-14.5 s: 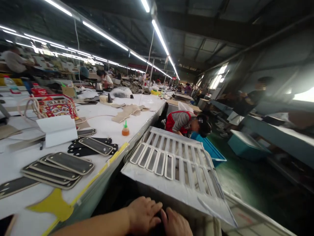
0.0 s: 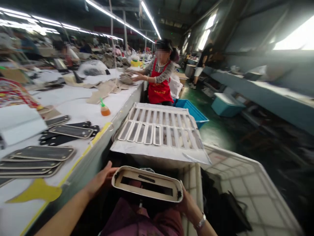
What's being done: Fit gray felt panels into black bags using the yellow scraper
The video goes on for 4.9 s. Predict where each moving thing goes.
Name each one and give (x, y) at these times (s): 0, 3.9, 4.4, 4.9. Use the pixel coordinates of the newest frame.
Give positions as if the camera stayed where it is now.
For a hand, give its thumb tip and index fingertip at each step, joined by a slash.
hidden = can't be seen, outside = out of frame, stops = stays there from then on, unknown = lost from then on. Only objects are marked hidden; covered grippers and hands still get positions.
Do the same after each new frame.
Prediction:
gray felt panel with cream border and black lining: (125, 130) (122, 122) (124, 116) (140, 94)
left hand: (119, 165)/(127, 174) (119, 132)/(120, 132) (119, 126)/(119, 125) (126, 99)/(128, 98)

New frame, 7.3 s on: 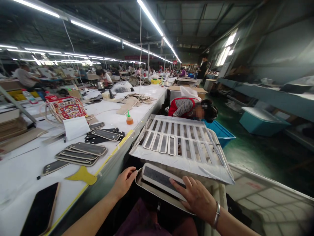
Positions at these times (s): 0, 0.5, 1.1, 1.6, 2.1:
black bag with metal clasp and cream rim: (158, 199) (159, 205) (160, 200) (163, 196) (163, 200)
gray felt panel with cream border and black lining: (163, 180) (160, 190) (165, 186) (171, 188) hidden
left hand: (136, 172)/(136, 169) (139, 175)/(141, 166) (163, 192)/(164, 187) (163, 193)/(176, 188) unknown
right hand: (181, 200)/(169, 180) (182, 214)/(167, 187) (178, 209)/(166, 186) (198, 195)/(197, 184) (199, 206)/(187, 191)

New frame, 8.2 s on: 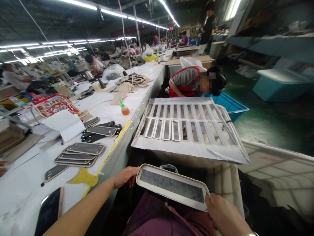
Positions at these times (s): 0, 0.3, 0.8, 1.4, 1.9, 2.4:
black bag with metal clasp and cream rim: (170, 194) (171, 194) (172, 194) (166, 191) stops
gray felt panel with cream border and black lining: (172, 186) (173, 186) (173, 186) (166, 184) stops
left hand: (140, 167)/(137, 180) (144, 171)/(139, 177) (144, 170)/(139, 178) (146, 175)/(138, 180) (185, 210)/(197, 202) (185, 215)/(197, 203)
right hand: (210, 200)/(210, 212) (212, 204)/(209, 209) (208, 196)/(210, 211) (209, 201)/(212, 216) (209, 198)/(207, 208) (208, 195)/(204, 208)

